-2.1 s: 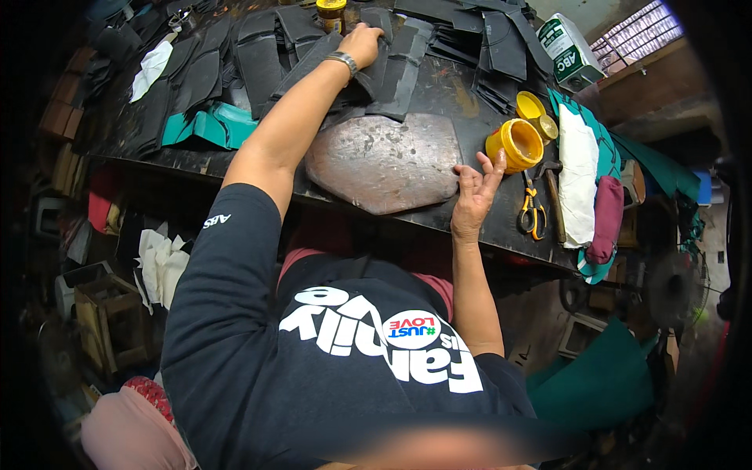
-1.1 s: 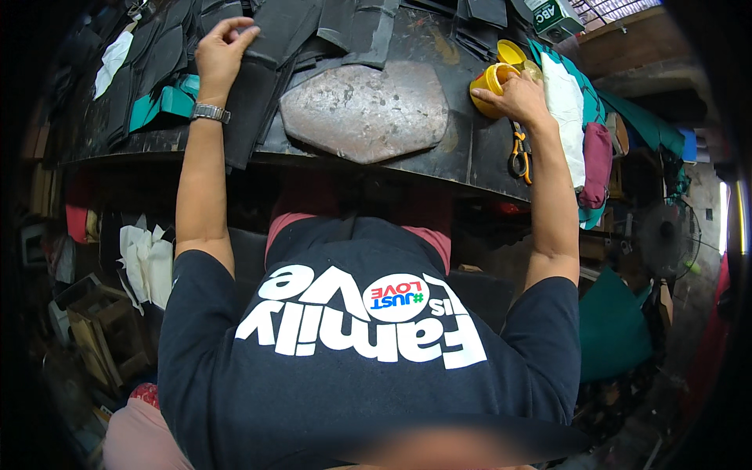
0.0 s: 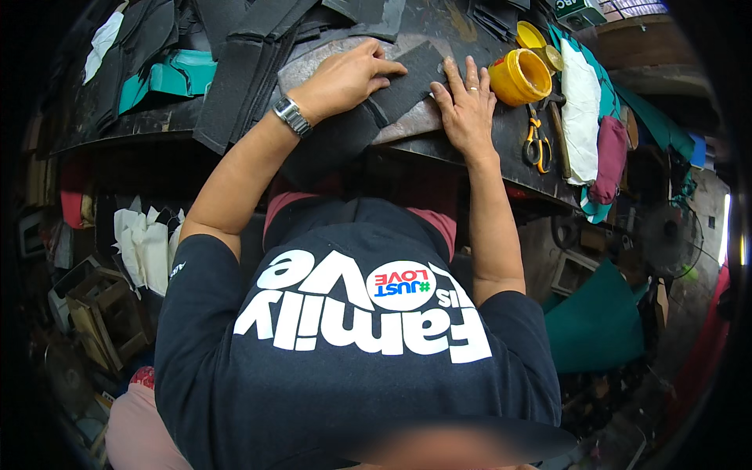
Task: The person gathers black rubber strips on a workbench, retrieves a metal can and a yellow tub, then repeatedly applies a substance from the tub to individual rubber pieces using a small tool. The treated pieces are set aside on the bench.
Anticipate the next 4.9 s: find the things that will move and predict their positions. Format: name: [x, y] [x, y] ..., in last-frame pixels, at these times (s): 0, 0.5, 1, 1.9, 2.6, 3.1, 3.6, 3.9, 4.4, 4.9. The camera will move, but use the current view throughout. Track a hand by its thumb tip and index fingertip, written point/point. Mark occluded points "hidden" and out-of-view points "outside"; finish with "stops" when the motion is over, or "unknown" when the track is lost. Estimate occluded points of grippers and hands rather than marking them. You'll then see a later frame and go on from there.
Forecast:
black rubber strip: [376, 109] [369, 111] [370, 115] [380, 106] [414, 67] [419, 71] [418, 72] [426, 61] [426, 63] [421, 52]
left hand: [385, 83]/[401, 69] [378, 85]/[402, 68] [375, 88]/[406, 70] [393, 74]/[415, 56] [414, 60]/[421, 36] [416, 61]/[425, 44] [415, 59]/[423, 46] [433, 46]/[443, 20] [427, 57]/[438, 22] [424, 67]/[437, 18]
right hand: [431, 88]/[444, 62] [427, 100]/[430, 75] [384, 139]/[388, 104] [512, 57]/[520, 47] [514, 81]/[518, 107] [427, 87]/[432, 58] [391, 155]/[384, 120] [443, 142]/[420, 116] [431, 155]/[432, 133] [507, 64]/[530, 74]

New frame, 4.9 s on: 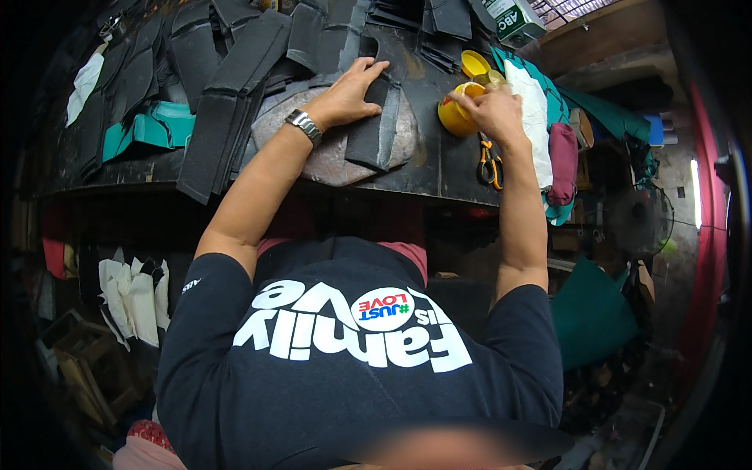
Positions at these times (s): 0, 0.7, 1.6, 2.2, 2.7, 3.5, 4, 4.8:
black rubber strip: [376, 94] [378, 102] [385, 102] [340, 154] [331, 157] [308, 36] [276, 31] [266, 53]
black rubber strip: hidden hidden hidden hidden hidden hidden [233, 102] [206, 104]
left hand: [380, 109]/[388, 61] [379, 107]/[382, 62] [393, 80]/[398, 57] [327, 148]/[338, 135] [324, 153]/[339, 138] [314, 6]/outside outside [203, 76]/[190, 65]
right hand: [454, 95]/[477, 99] [348, 195]/[383, 152] [461, 100]/[479, 96] [451, 112]/[443, 133] [352, 121]/[395, 90] [411, 104]/[434, 85] [393, 112]/[425, 87] [460, 106]/[476, 95]

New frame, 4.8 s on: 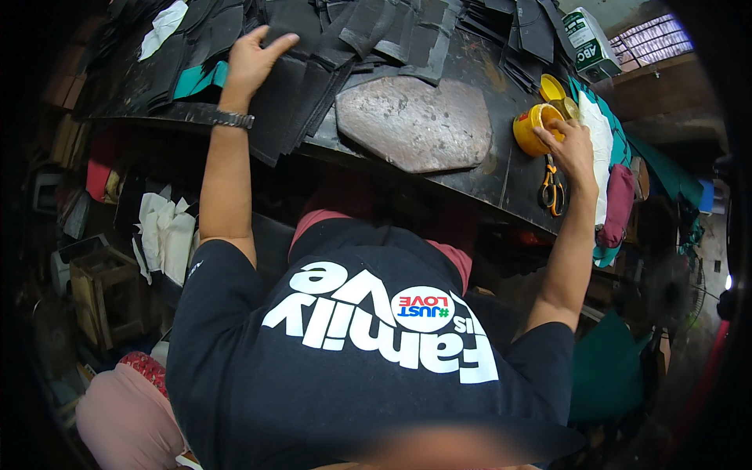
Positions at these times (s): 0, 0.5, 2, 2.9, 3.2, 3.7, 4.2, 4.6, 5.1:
black rubber strip: [290, 68] [416, 135] [398, 145] [422, 157] [422, 158] [423, 160] [438, 141] [450, 115] [455, 114]
left hand: [295, 40]/[282, 28] [432, 116]/[454, 75] [409, 125]/[428, 110] [417, 145]/[427, 127] [417, 149]/[425, 130] [418, 152]/[423, 134] [432, 137]/[446, 123] [470, 99]/[472, 75] [456, 107]/[465, 91]
right hand: [534, 126]/[550, 119] [549, 108]/[564, 130] [403, 181]/[411, 144] [519, 115]/[549, 120] [535, 121]/[546, 153] [427, 122]/[468, 103] [518, 93]/[529, 76] [517, 130]/[542, 131] [514, 137]/[505, 148]

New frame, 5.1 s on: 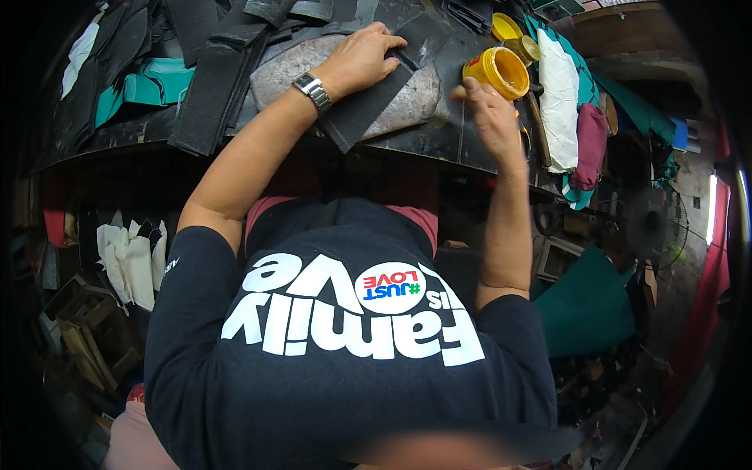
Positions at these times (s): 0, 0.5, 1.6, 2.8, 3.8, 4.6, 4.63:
left hand: [396, 58]/[404, 40] [391, 60]/[402, 41] [377, 73]/[391, 54] [390, 59]/[399, 41] [393, 82]/[384, 62] [391, 84]/[391, 57] [392, 84]/[393, 54]
right hand: [467, 83]/[458, 96] [405, 81]/[414, 50] [474, 78]/[499, 71] [391, 141]/[391, 98] [374, 138]/[376, 99] [424, 167]/[399, 145] [421, 176]/[395, 156]

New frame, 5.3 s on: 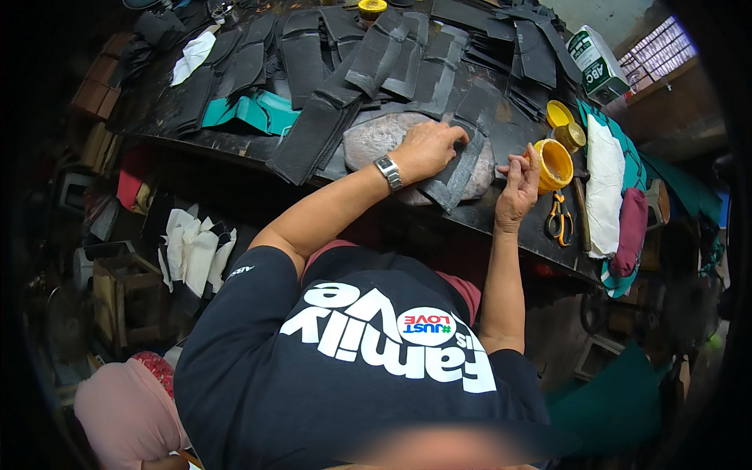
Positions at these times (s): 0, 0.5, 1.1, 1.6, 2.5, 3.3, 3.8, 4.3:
black rubber strip: [463, 147] [466, 153] [343, 21] [338, 23] [332, 44] [333, 59] stops
black rubber strip: [321, 117] [321, 117] [321, 117] [321, 117] [321, 117] [320, 125] [321, 135] [413, 158]
left hand: [454, 155]/[463, 139] [458, 152]/[473, 133] outside [324, 5]/outside [321, 47]/[324, 28] [325, 125]/[302, 104] [326, 127]/[323, 118] [426, 156]/[430, 90]
right hand: [513, 162]/[527, 145] [507, 161]/[530, 144] [504, 160]/[532, 144] [500, 162]/[529, 144] [492, 163]/[520, 140] [489, 162]/[518, 138] [524, 170]/[550, 158] [561, 151]/[580, 171]

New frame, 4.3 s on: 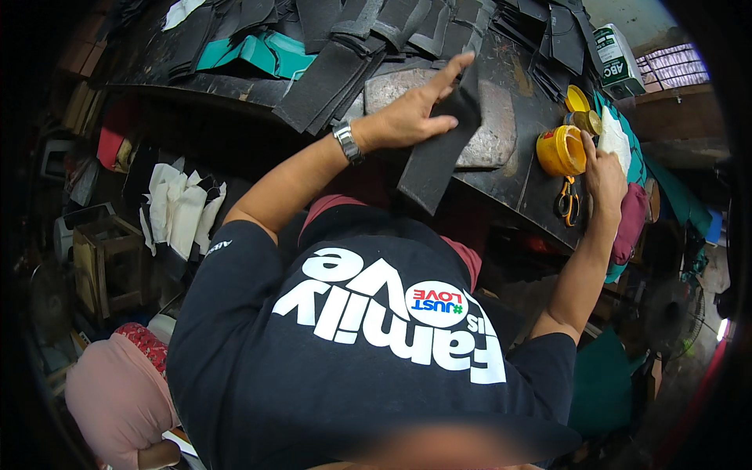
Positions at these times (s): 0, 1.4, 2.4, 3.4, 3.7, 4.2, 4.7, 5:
black rubber strip: [456, 117] [426, 140] [452, 154] [452, 149] [448, 155] [480, 124] [478, 121] [479, 114]
left hand: [456, 117]/[473, 51] [420, 130]/[440, 109] [443, 141]/[453, 131] [438, 148]/[454, 133] [438, 148]/[450, 136] [498, 103]/[508, 92] [471, 112]/[479, 97] [473, 105]/[485, 90]
right hand: [579, 135]/[591, 157] [474, 137]/[484, 111] [547, 138]/[569, 152] [458, 124]/[498, 110] [441, 106]/[475, 86] [552, 149]/[564, 155] [579, 147]/[590, 172] [535, 156]/[527, 163]

